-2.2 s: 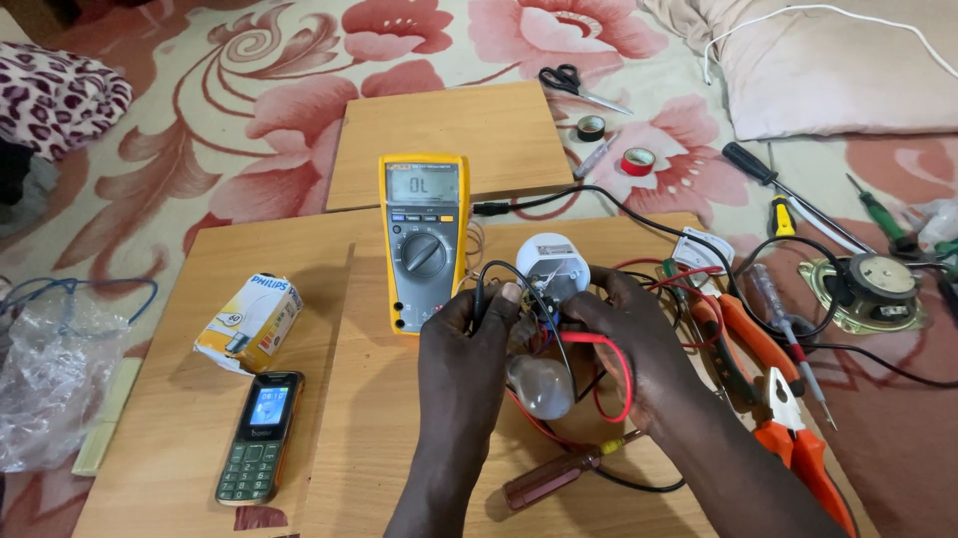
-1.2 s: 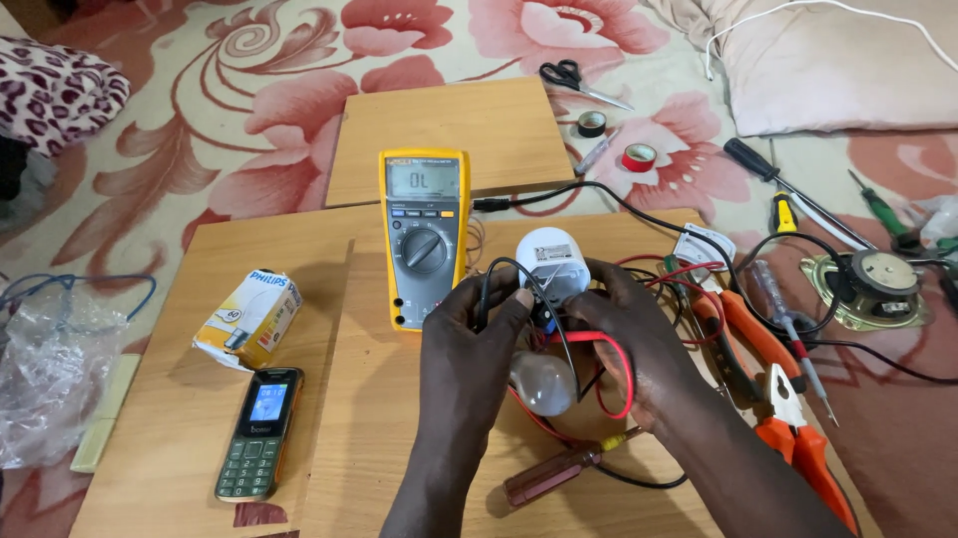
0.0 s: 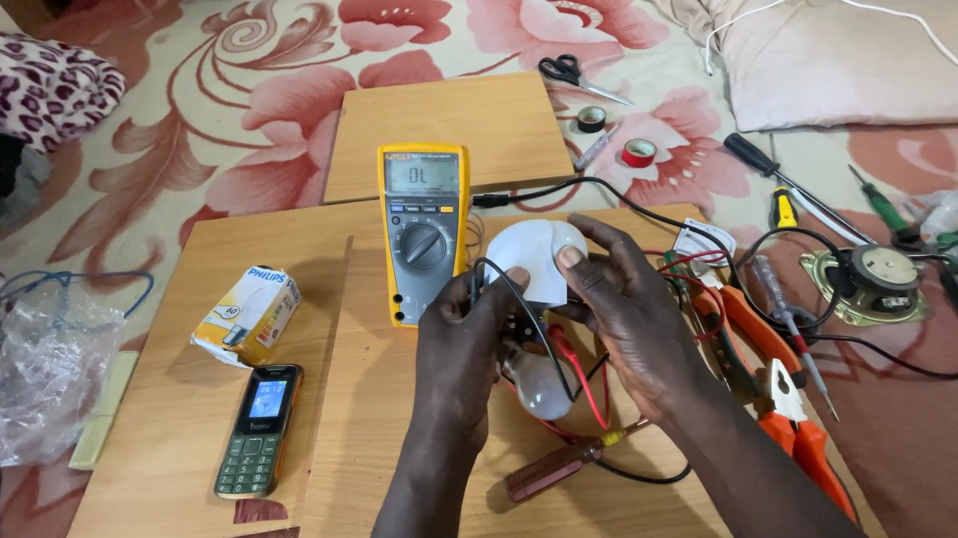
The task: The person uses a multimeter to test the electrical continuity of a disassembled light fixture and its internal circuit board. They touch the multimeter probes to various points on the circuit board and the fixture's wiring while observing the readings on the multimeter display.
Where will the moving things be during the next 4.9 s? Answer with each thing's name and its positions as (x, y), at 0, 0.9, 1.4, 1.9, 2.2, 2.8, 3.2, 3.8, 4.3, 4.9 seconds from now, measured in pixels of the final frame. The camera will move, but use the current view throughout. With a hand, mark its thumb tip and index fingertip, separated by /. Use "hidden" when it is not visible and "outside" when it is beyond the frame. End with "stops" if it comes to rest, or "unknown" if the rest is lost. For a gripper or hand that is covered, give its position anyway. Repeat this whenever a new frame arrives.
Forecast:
white sensor light fixture with circuit board: (536, 263) (562, 259) (556, 265) (535, 261) (528, 264) (524, 259) (529, 258) (528, 261) (535, 264) (541, 266)
frosted light bulb: (542, 387) (522, 394) stops
black power cable: (536, 323) (546, 322) (551, 325) (556, 323) (549, 326) (540, 325) stops
left hand: (538, 258)/(528, 277) (518, 252)/(532, 242) (523, 272)/(509, 240) (535, 255)/(500, 239) (540, 257)/(504, 249) (524, 251)/(509, 256) (526, 255)/(515, 256) (538, 245)/(521, 260) (537, 263)/(521, 272) (534, 269)/(526, 275)
right hand: (567, 249)/(574, 219) (601, 254)/(572, 255) (597, 262)/(568, 266) (577, 253)/(559, 254) (569, 250)/(559, 244) (561, 257)/(571, 231) (571, 242)/(558, 236) (557, 251)/(552, 235) (585, 237)/(550, 255) (595, 236)/(559, 280)

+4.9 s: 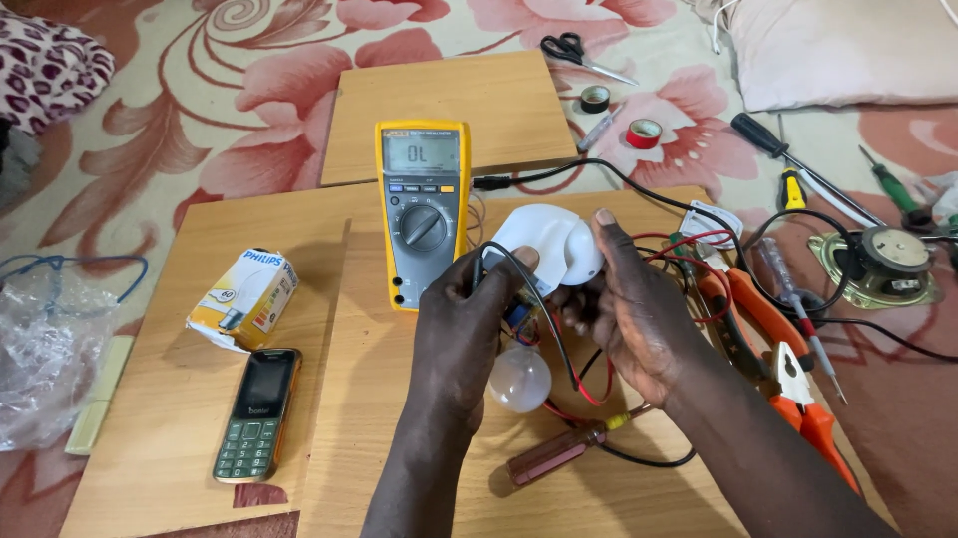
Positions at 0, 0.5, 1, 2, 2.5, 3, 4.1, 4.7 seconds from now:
white sensor light fixture with circuit board: (543, 248) (537, 248) (532, 252) (524, 254) (521, 258) stops
frosted light bulb: (519, 378) (518, 379) (514, 388) (511, 386) (513, 389) (518, 394) (525, 402) (523, 402)
black power cable: (543, 306) (541, 312) (541, 314) (536, 316) (529, 319) (525, 321) (520, 315) (526, 332)
left hand: (536, 250)/(527, 257) (534, 242)/(525, 257) (529, 227)/(505, 244) (507, 241)/(501, 269) (503, 237)/(504, 270) (492, 247)/(500, 279) (473, 249)/(490, 303) (500, 244)/(503, 278)
right hand: (599, 217)/(561, 263) (579, 211)/(554, 252) (581, 221)/(546, 253) (558, 229)/(536, 246) (556, 241)/(538, 248) (526, 267)/(547, 224) (576, 234)/(555, 227) (537, 274)/(550, 225)

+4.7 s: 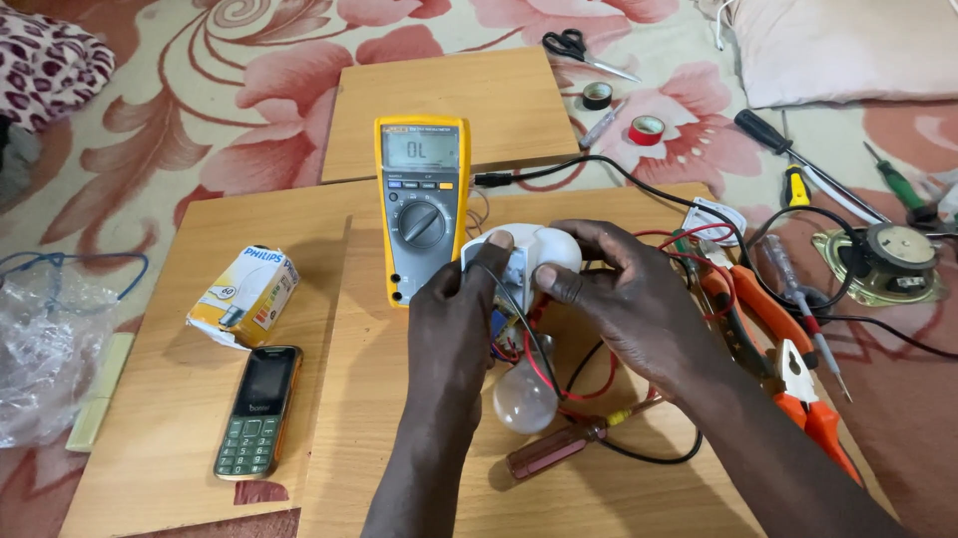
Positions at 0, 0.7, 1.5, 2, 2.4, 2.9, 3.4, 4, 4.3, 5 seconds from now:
white sensor light fixture with circuit board: (527, 260) (527, 257) (538, 256) (537, 258) (529, 258) (536, 255) (537, 253) (534, 244) (541, 246) (530, 257)
black power cable: (528, 329) (524, 326) (528, 315) (528, 321) (528, 325) (529, 325) (522, 318) (528, 306) (517, 301) (528, 295)
left hand: (503, 240)/(505, 275) (501, 245)/(521, 265) (486, 236)/(475, 304) (485, 223)/(519, 258) (502, 248)/(515, 258) (489, 223)/(505, 283) (477, 225)/(468, 302) (485, 244)/(509, 230) (464, 257)/(448, 303) (474, 226)/(509, 268)
right hand: (540, 271)/(553, 221) (549, 274)/(550, 223) (576, 266)/(550, 235) (563, 255)/(562, 232) (555, 269)/(549, 229) (580, 250)/(561, 230) (583, 250)/(575, 239) (530, 290)/(556, 232) (557, 286)/(573, 223) (531, 292)/(553, 222)

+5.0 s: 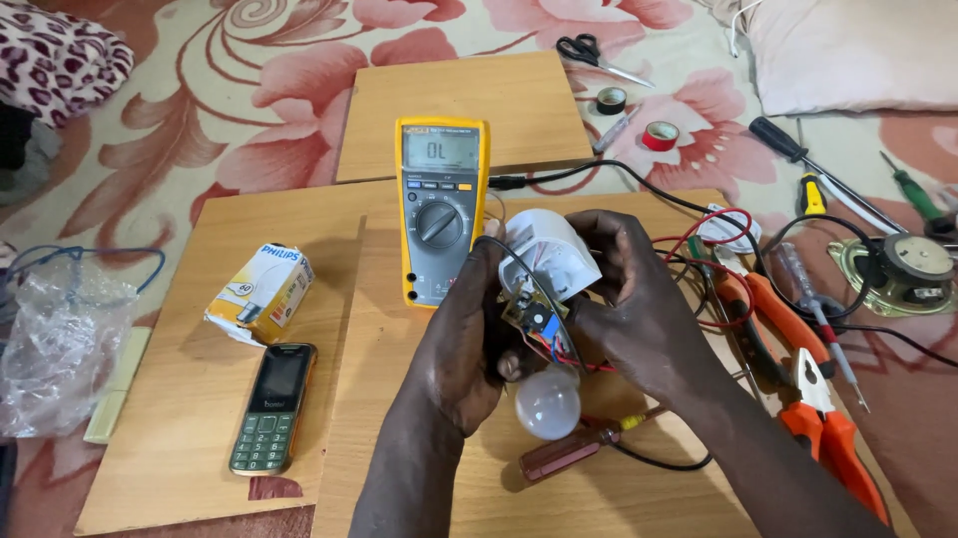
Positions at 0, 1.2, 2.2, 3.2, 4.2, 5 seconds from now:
white sensor light fixture with circuit board: (548, 260) (540, 255) (548, 264) (562, 277) stops
frosted light bulb: (548, 403) (539, 407) (534, 410) (518, 409) stops
black power cable: (546, 297) (549, 301) (560, 297) (579, 307) stops
left hand: (494, 228)/(527, 270) (501, 248)/(531, 257) (508, 240)/(537, 288) (555, 260)/(538, 234) (546, 264)/(540, 246) (541, 260)/(533, 259)
right hand: (548, 295)/(570, 226) (572, 320)/(560, 275) (575, 291)/(578, 257) (587, 271)/(582, 259) (601, 277)/(571, 231) (592, 280)/(587, 278)

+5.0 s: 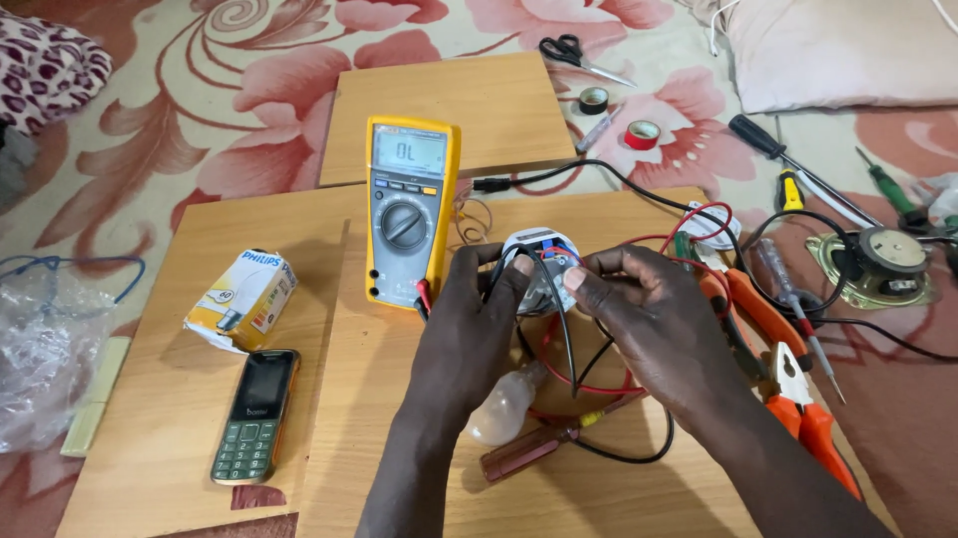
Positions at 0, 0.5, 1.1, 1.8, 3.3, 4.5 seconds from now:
white sensor light fixture with circuit board: (542, 271) (544, 276) (536, 265) (536, 267) (526, 290) (529, 290)
left hand: (522, 260)/(516, 259) (523, 261)/(521, 242) (515, 263)/(516, 221) (520, 264)/(515, 223) (508, 277)/(517, 250) (517, 281)/(518, 252)
right hand: (574, 278)/(569, 277) (574, 275)/(570, 265) (588, 253)/(572, 247) (617, 253)/(589, 235) (587, 273)/(567, 251) (556, 295)/(555, 258)

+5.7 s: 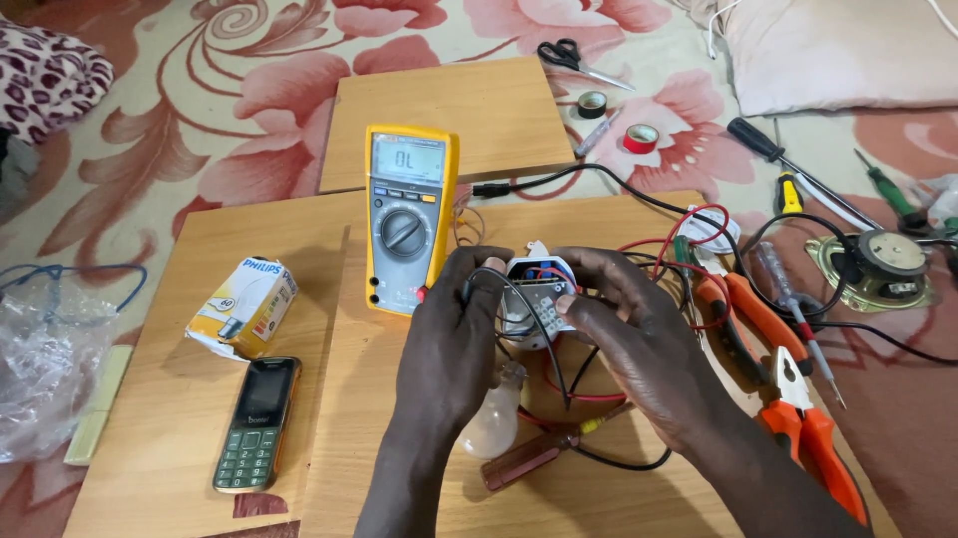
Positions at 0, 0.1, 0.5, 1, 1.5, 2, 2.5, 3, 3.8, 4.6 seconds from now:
white sensor light fixture with circuit board: (536, 299) (535, 299) (531, 302) (523, 300) (522, 296) (528, 294) (530, 291) (533, 291) (555, 278) (557, 276)
left hand: (490, 264)/(516, 268) (490, 264)/(513, 270) (520, 290)/(522, 269) (498, 287)/(499, 268) (499, 281)/(501, 276) (493, 284)/(499, 278) (492, 272)/(502, 275) (492, 276)/(510, 270) (497, 310)/(514, 269) (495, 306)/(487, 230)
right hand: (566, 297)/(547, 258) (568, 296)/(550, 253) (559, 301)/(536, 261) (565, 310)/(561, 294) (546, 347)/(532, 292) (554, 330)/(535, 288) (552, 322)/(534, 287) (553, 340)/(560, 233) (537, 320)/(549, 236) (546, 318)/(550, 235)

